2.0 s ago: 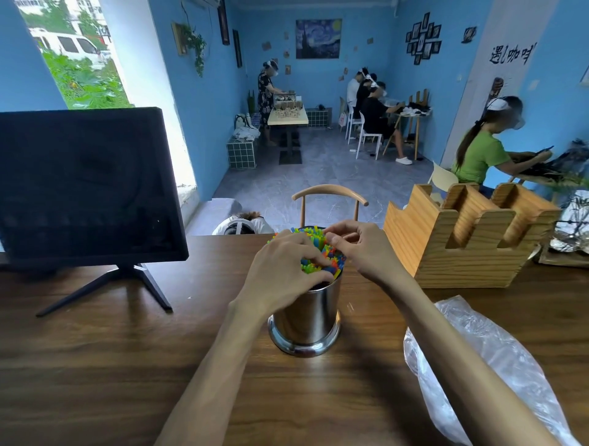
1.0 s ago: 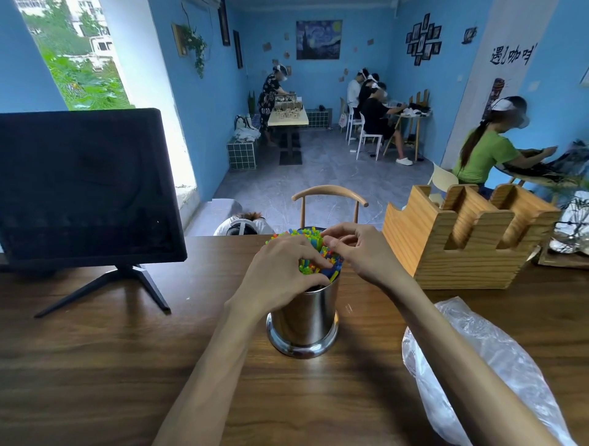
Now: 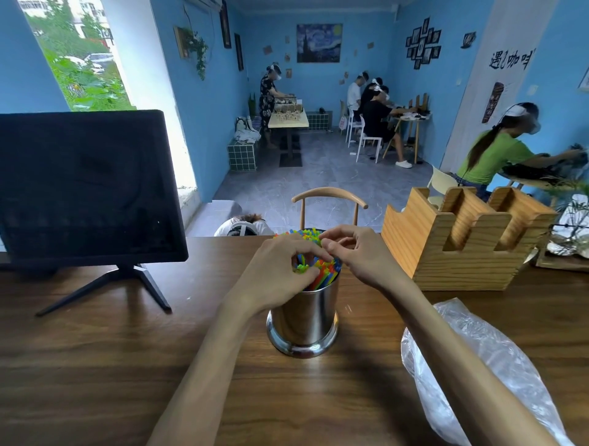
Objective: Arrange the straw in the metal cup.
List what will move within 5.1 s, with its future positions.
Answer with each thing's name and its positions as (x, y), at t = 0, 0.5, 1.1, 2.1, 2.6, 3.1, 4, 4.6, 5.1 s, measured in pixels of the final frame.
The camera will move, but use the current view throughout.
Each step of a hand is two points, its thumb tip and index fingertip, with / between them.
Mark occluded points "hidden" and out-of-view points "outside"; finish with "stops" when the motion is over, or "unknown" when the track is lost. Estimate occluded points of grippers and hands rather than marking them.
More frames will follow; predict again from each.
yellow straw: hidden hidden hidden hidden hidden (316, 228) (272, 214) (271, 234) (282, 245)
left hand: (320, 269)/(332, 257) (329, 276)/(332, 268) (306, 278)/(314, 266) (312, 268)/(307, 266) (308, 269)/(304, 265) (314, 249)/(313, 250) (228, 193)/(224, 177) (256, 195)/(251, 191) (278, 212)/(279, 208)
right hand: (325, 240)/(321, 237) (325, 241)/(320, 238) (321, 242)/(318, 239) (311, 293)/(320, 280) (302, 280)/(310, 278) (327, 185)/(325, 182) (326, 237)/(327, 229) (311, 283)/(308, 273) (303, 287)/(305, 275)

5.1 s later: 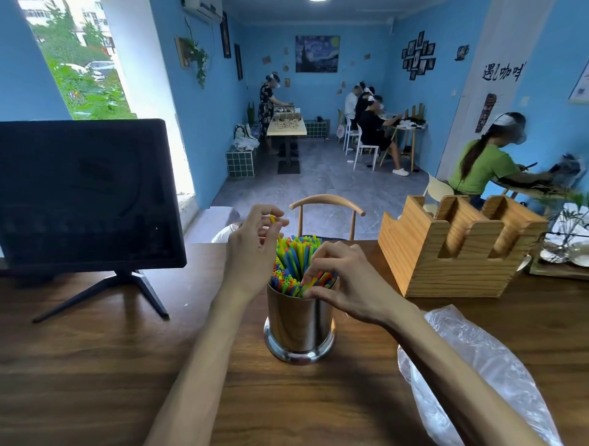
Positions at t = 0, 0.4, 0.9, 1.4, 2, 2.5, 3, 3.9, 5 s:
yellow straw: hidden hidden (317, 231) (283, 213) (288, 251) hidden hidden hidden hidden
left hand: (277, 220)/(278, 215) (294, 253)/(309, 247) (303, 244)/(306, 251) (256, 215)/(249, 209) (293, 240)/(291, 221) (318, 284)/(310, 271) (304, 273)/(308, 267) (311, 278)/(314, 267) (252, 211)/(230, 213)
right hand: (301, 293)/(303, 281) (306, 280)/(303, 276) (347, 178)/(345, 174) (344, 212)/(345, 204) (314, 287)/(313, 276) (312, 273)/(313, 276) (309, 291)/(313, 283) (309, 283)/(311, 283) (348, 221)/(332, 225)

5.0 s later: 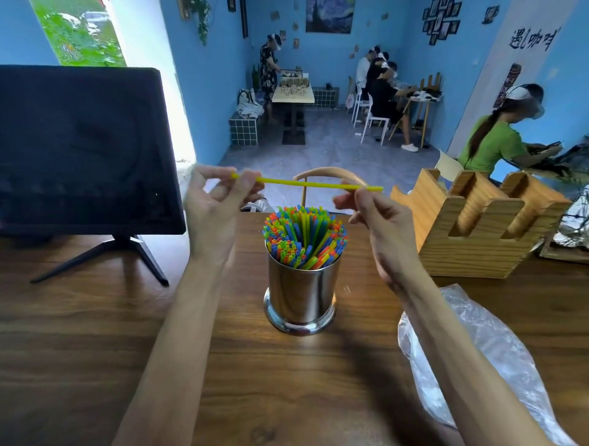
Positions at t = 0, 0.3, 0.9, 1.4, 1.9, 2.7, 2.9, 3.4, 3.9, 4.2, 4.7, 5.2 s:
yellow straw: (307, 184) (342, 175) hidden hidden hidden hidden hidden hidden hidden hidden hidden hidden
yellow straw: hidden hidden hidden hidden hidden (346, 228) (361, 200) (324, 182) (274, 213) hidden hidden hidden
left hand: (254, 175)/(231, 176) (296, 228)/(289, 217) (276, 202)/(277, 190) (285, 213)/(287, 209) (284, 215)/(285, 208) (284, 215)/(287, 209) (294, 201)/(294, 191) (279, 199)/(279, 194) (261, 177)/(241, 173) (303, 226)/(297, 225) stops
right hand: (359, 190)/(341, 194) (360, 144)/(355, 131) (328, 200)/(319, 189) (334, 212)/(332, 221) (338, 225)/(333, 226) (350, 206)/(349, 198) (385, 152)/(390, 141) (399, 154)/(400, 145) (350, 224)/(351, 230) (340, 230)/(340, 245) (341, 235)/(338, 244) (340, 244)/(331, 227)

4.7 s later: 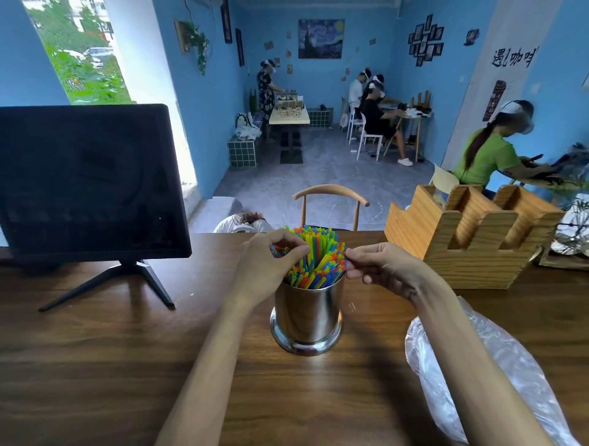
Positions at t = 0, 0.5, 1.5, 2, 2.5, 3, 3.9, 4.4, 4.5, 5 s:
blue straw: hidden hidden (335, 211) (280, 232) hidden hidden hidden hidden hidden hidden
blue straw: hidden hidden hidden hidden (348, 243) (304, 207) (287, 209) (293, 224) (296, 231) hidden
blue straw: hidden hidden hidden hidden hidden hidden hidden (348, 245) (353, 237) (365, 211)
left hand: (307, 246)/(305, 246) (306, 245)/(304, 246) (289, 221)/(292, 218) (263, 198)/(269, 187) (311, 244)/(313, 214) (311, 212)/(314, 216) (292, 217)/(271, 187) (298, 231)/(272, 166) (304, 239)/(296, 187) (325, 238)/(330, 242)
right hand: (344, 253)/(342, 262) (344, 262)/(334, 246) (391, 192)/(405, 189) (342, 262)/(351, 260) (360, 208)/(368, 197) (339, 184)/(345, 175) (341, 257)/(350, 252) (349, 210)/(355, 210) (360, 187)/(367, 191) (417, 158)/(420, 162)

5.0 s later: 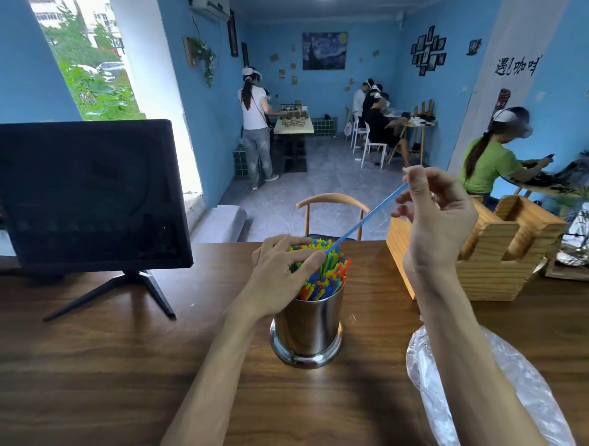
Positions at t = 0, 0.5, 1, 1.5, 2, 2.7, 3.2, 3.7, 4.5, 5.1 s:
blue straw: (361, 223) (286, 224) hidden hidden hidden hidden hidden hidden hidden hidden
left hand: (322, 250)/(328, 254) (246, 202)/(247, 204) (313, 248)/(311, 249) (281, 239)/(281, 240) (283, 242)/(280, 241) (281, 241)/(279, 242) (280, 241)/(278, 241) (281, 242)/(279, 242) (283, 241)/(280, 238) (305, 226)/(314, 226)
right hand: (411, 172)/(414, 176) (339, 238)/(342, 229) (336, 232)/(335, 229) (332, 247)/(327, 247) (335, 247)/(335, 258) (345, 241)/(336, 232) (335, 247)/(336, 254) (326, 255)/(332, 259) (318, 252)/(332, 249) (344, 179)/(348, 165)

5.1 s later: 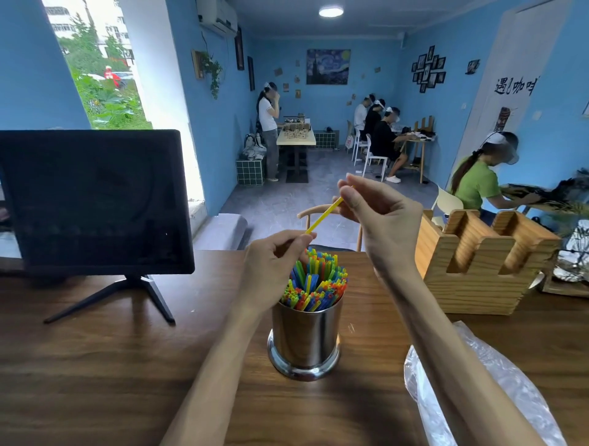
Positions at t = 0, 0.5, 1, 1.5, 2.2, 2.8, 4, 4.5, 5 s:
yellow straw: (315, 225) (301, 222) (331, 226) hidden hidden hidden hidden hidden hidden
blue straw: hidden hidden hidden hidden (289, 245) (335, 218) hidden hidden hidden
left hand: (306, 235)/(315, 235) (253, 226)/(261, 225) (297, 258)/(294, 254) (323, 278)/(320, 279) (266, 191)/(269, 197) (273, 244)/(271, 238) (272, 265)/(271, 264) (277, 260)/(269, 263) (273, 258)/(270, 259)
right hand: (345, 191)/(348, 178) (354, 211)/(358, 209) (373, 197)/(383, 193) (315, 258)/(313, 257) (305, 261)/(296, 251) (369, 193)/(357, 198) (329, 246)/(314, 272) stops

